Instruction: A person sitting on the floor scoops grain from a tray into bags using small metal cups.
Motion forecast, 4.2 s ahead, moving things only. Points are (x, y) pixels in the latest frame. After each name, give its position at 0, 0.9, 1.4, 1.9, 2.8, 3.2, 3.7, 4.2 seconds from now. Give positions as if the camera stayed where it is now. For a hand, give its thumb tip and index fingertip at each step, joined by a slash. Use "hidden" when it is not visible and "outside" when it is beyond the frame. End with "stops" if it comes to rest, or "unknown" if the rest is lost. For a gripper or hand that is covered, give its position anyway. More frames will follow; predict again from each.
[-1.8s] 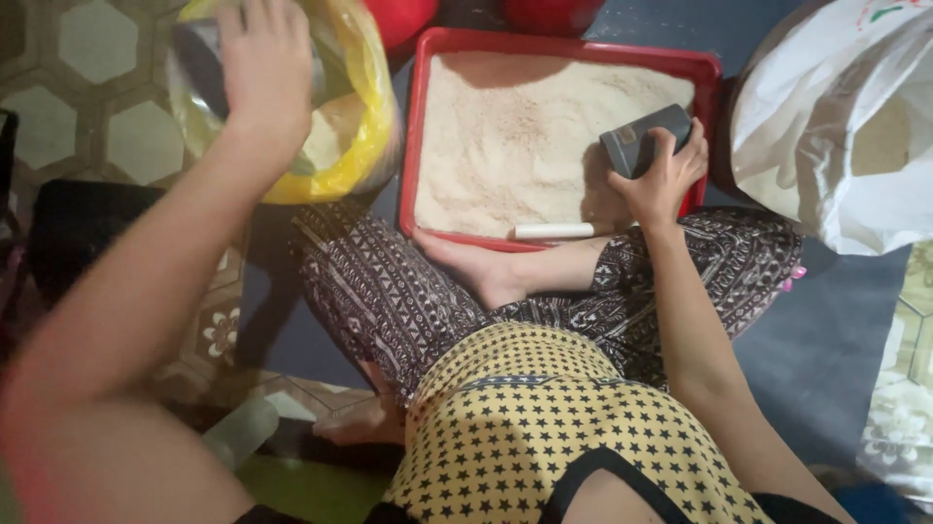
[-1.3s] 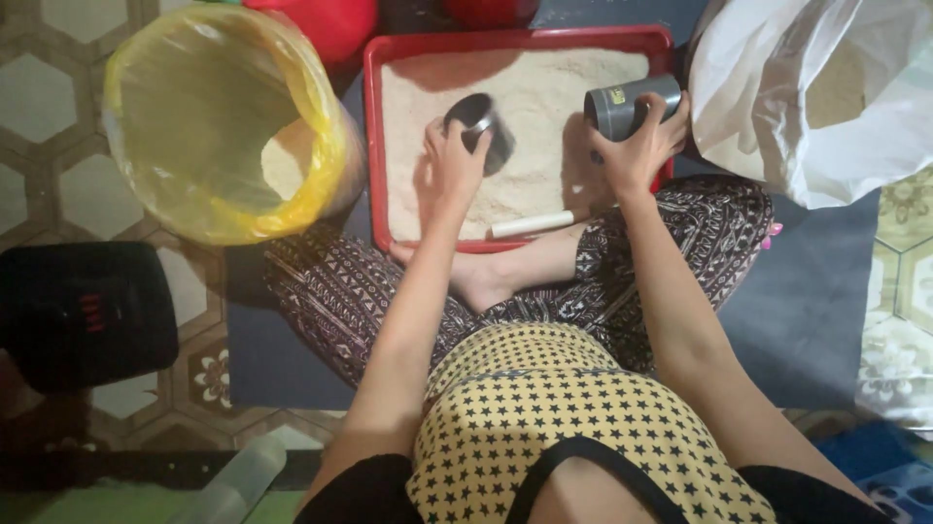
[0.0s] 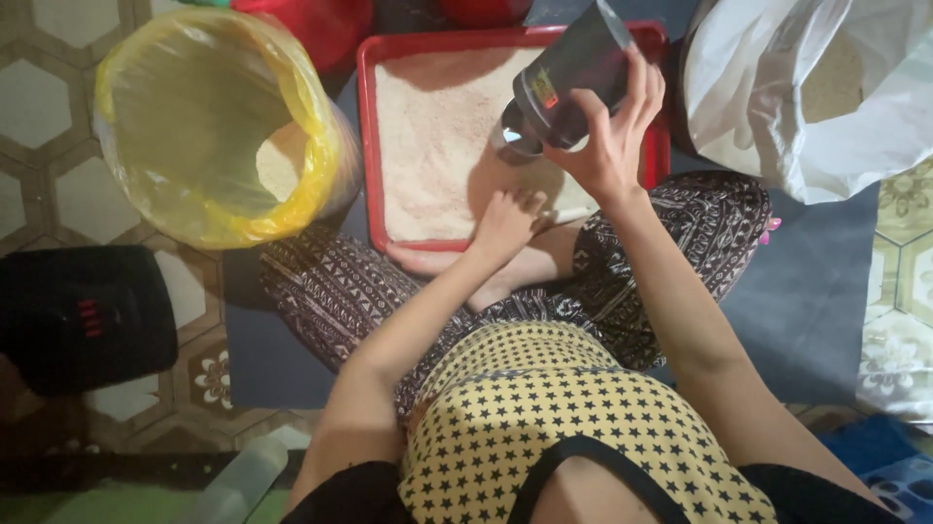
small shiny steel cup: (519, 131) (519, 131) (482, 121) (180, 94) (492, 119) (451, 138) (523, 50) (532, 118)
large dark grey cup with yellow label: (573, 76) (640, 77) (624, 108) (595, 118) (600, 122) (616, 112) (613, 117) (614, 88)
white leveling stick: (566, 215) (551, 163) (529, 185) stops
left hand: (544, 208)/(534, 194) (535, 170)/(543, 149) (507, 155)/(479, 140) (223, 115)/(140, 37) (517, 127)/(480, 120) (458, 130)/(447, 128) (542, 57)/(534, 51) (550, 155)/(541, 134)
right hand: (550, 127)/(574, 91) (583, 127)/(640, 85) (580, 128)/(645, 102) (573, 136)/(619, 106) (573, 137)/(626, 106) (565, 130)/(621, 108) (635, 128)/(661, 122) (566, 138)/(615, 97)

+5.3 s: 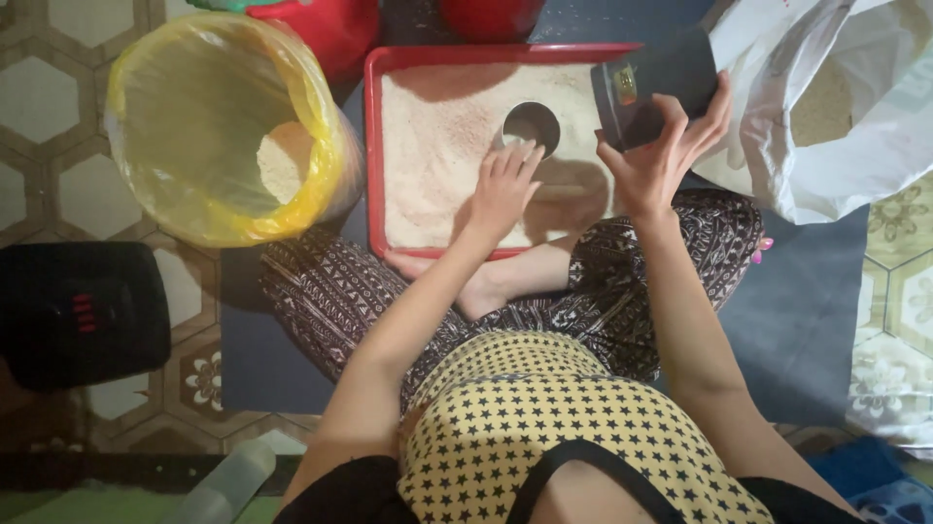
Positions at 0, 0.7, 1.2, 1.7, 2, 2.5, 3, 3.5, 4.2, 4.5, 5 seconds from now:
small shiny steel cup: (531, 130) (283, 161) (213, 126) (435, 95) (509, 144) (529, 100) (528, 146) (528, 146) (527, 142) (529, 135) (194, 124)
large dark grey cup with yellow label: (655, 90) (612, 131) (612, 133) (622, 128) (605, 148) (625, 125) (588, 104) (651, 79) (630, 127) (620, 150) (612, 149)
white leveling stick: (554, 170) (537, 194) (537, 194) (537, 194) (537, 194) (537, 194) (537, 194) (545, 121) (528, 209) stops
left hand: (538, 181)/(538, 147) (226, 141)/(231, 145) (132, 118)/(170, 107) (413, 113)/(402, 98) (507, 138)/(495, 128) (538, 129)/(542, 120) (538, 200)/(534, 181) (515, 141)/(515, 116) (549, 182)/(500, 112) (557, 167)/(504, 106) (225, 124)/(204, 68)
right hand: (597, 137)/(651, 101) (582, 169)/(613, 127) (584, 169)/(612, 127) (583, 155)/(630, 117) (575, 152)/(625, 135) (630, 142)/(674, 127) (555, 152)/(592, 115) (585, 128)/(643, 90) (586, 159)/(638, 129) (586, 172)/(632, 140) (584, 164)/(626, 136)

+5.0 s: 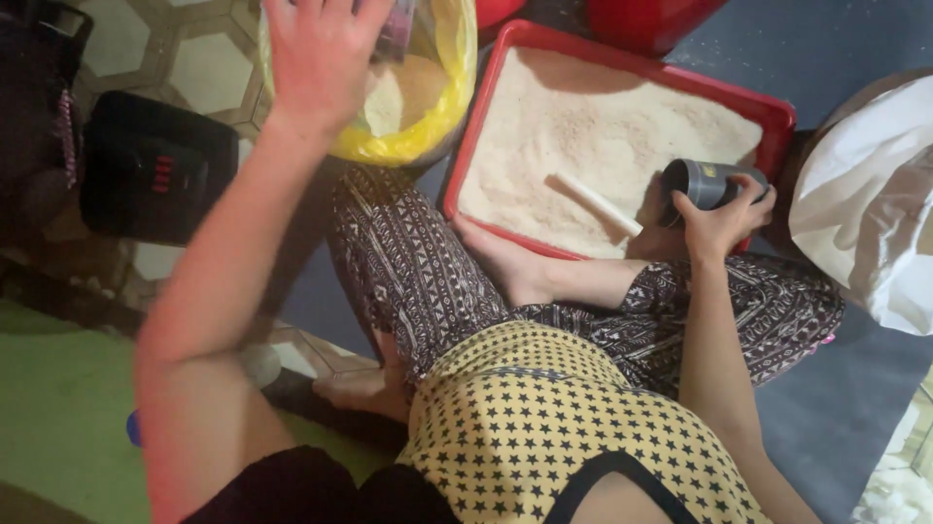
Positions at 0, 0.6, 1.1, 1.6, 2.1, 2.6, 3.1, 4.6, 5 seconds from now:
small shiny steel cup: (388, 26) (517, 29) (583, 129) (661, 137) (659, 143) (651, 157) (651, 157) (404, 40) (319, 27)
large dark grey cup with yellow label: (713, 188) (723, 185) (736, 191) (706, 182) (742, 168) (699, 125) (752, 176) (710, 197) (712, 199)
white leveling stick: (595, 205) (595, 205) (595, 205) (595, 205) (595, 205) (595, 205) (665, 133) (607, 224) (607, 224)
left hand: (386, 43)/outside (502, 73)/outside (590, 142)/(573, 131) (646, 136)/(634, 129) (631, 181)/(637, 173) (589, 214)/(597, 202) (634, 147)/(655, 121) (423, 105)/outside (363, 50)/(377, 8)
right hand: (678, 194)/(732, 179) (683, 196)/(742, 177) (687, 191)/(756, 183) (706, 188)/(750, 197) (697, 185)/(769, 177) (649, 171)/(684, 136) (697, 197)/(758, 176) (686, 199)/(743, 187) (682, 201)/(739, 187)

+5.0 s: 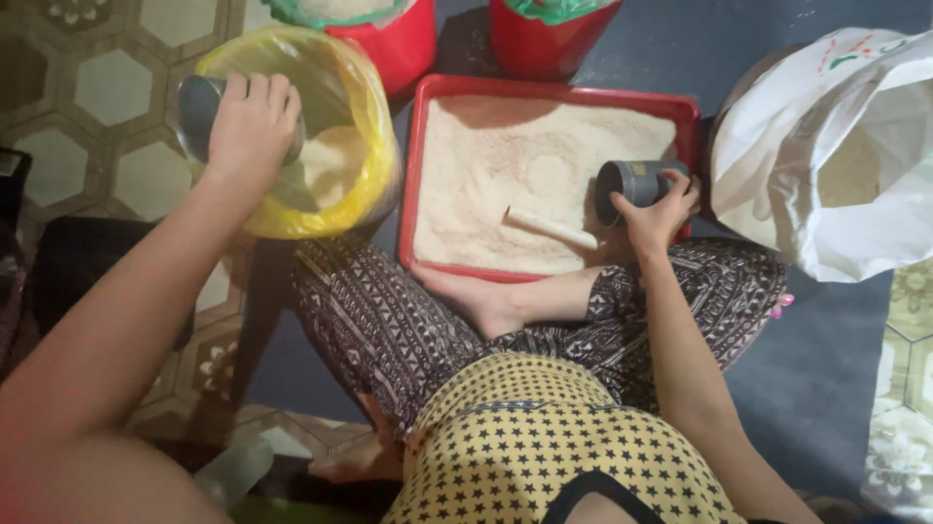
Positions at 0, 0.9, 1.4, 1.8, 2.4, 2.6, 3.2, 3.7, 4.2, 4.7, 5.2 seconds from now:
small shiny steel cup: (219, 116) (510, 176) (571, 150) (587, 162) (572, 167) (572, 167) (572, 167) (581, 163) (315, 94) (257, 107) (495, 109)
large dark grey cup with yellow label: (643, 189) (652, 179) (635, 182) (668, 146) (628, 124) (665, 113) (704, 144) (658, 174) (664, 170) (660, 170) (654, 169)
white leveling stick: (551, 227) (551, 227) (551, 227) (551, 227) (551, 227) (586, 207) (585, 207) (558, 207) stops
left hand: (275, 124)/(279, 84) (507, 148)/(493, 158) (562, 137)/(541, 134) (593, 192)/(592, 187) (542, 223)/(541, 216) (562, 212)/(568, 191) (575, 208)/(576, 194) (600, 198)/(572, 133) (394, 132)/(258, 76) (295, 131)/(324, 95) (516, 128)/(472, 95)
right hand: (616, 197)/(664, 174) (611, 199)/(664, 171) (635, 185)/(679, 187) (650, 155)/(716, 142) (593, 170)/(619, 135) (618, 160)/(661, 123) (653, 171)/(725, 145) (615, 202)/(667, 170) (630, 190)/(674, 159) (628, 189)/(673, 156) (624, 188)/(668, 154)

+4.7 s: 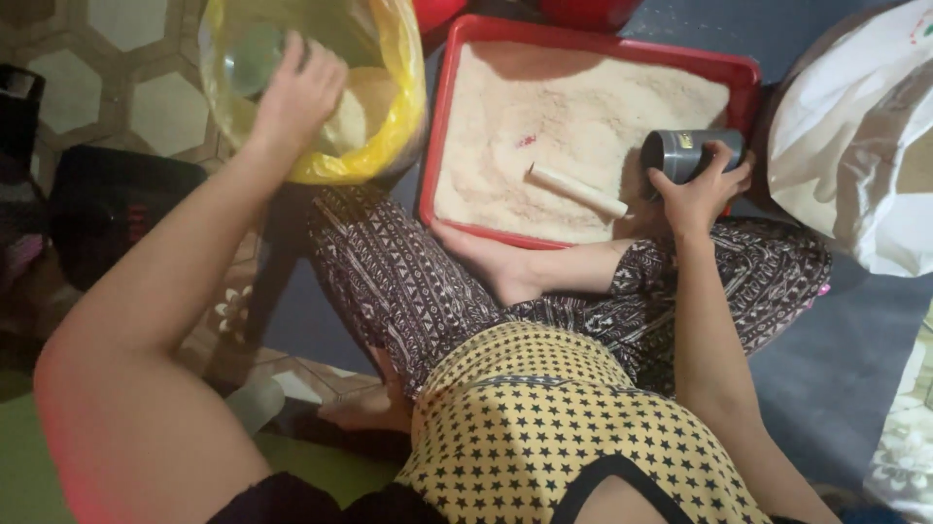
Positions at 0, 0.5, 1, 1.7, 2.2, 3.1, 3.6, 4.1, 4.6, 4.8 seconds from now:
small shiny steel cup: (265, 61) (527, 80) (546, 127) (541, 122) (535, 129) (536, 123) (508, 122) (292, 46) (255, 37) (467, 51)
large dark grey cup with yellow label: (692, 156) (685, 154) (668, 150) (670, 114) (590, 71) (681, 156) (682, 159) (683, 155) stops
left hand: (305, 90)/(337, 51) (544, 101)/(500, 61) (547, 118)/(531, 114) (541, 146)/(542, 138) (575, 195)/(589, 167) (558, 156)/(540, 120) (515, 160)/(476, 161) (320, 100)/outside (335, 46)/outside (462, 90)/outside
right hand: (655, 173)/(708, 142) (651, 173)/(702, 138) (627, 154)/(690, 140) (641, 130)/(713, 103) (567, 129)/(585, 87) (642, 164)/(702, 143) (644, 165)/(704, 145) (649, 161)/(705, 142) (653, 163)/(710, 141) (657, 161)/(711, 129)

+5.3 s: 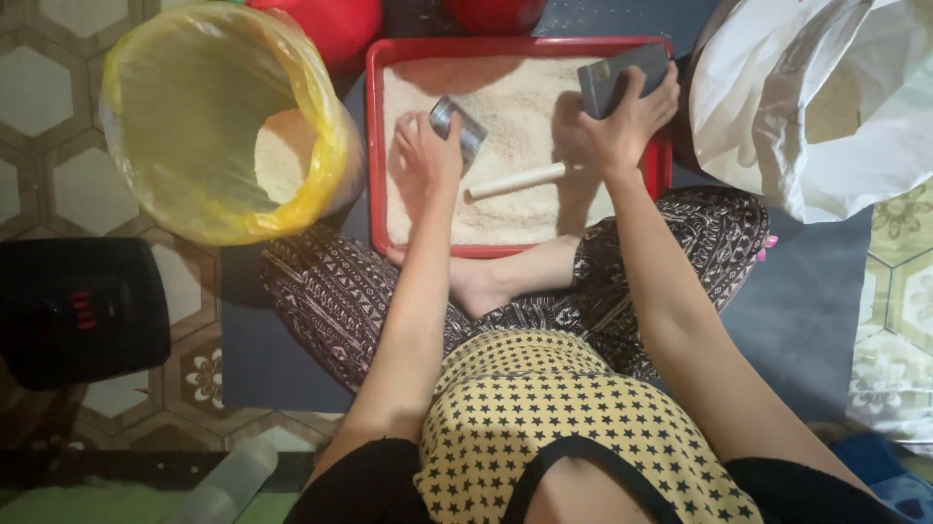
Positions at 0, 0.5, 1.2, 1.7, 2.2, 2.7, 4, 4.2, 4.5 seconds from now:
small shiny steel cup: (458, 130) (517, 141) (494, 124) (484, 133) (484, 133) (479, 131) (295, 76) (269, 69) (450, 112)
large dark grey cup with yellow label: (624, 82) (594, 137) (594, 105) (534, 67) (607, 103) (623, 124) stops
white leveling stick: (516, 180) (516, 180) (516, 180) (516, 180) (474, 88) (518, 192) stops
left hand: (460, 112)/(441, 125) (520, 128)/(500, 125) (507, 153)/(507, 139) (492, 172)/(494, 156) (470, 108)/(463, 87) (509, 159)/(471, 122) unknown
right hand: (583, 109)/(626, 73) (573, 148)/(622, 120) (560, 135)/(623, 92) (512, 119)/(522, 81) (576, 142)/(602, 101) (585, 148)/(633, 117) stops

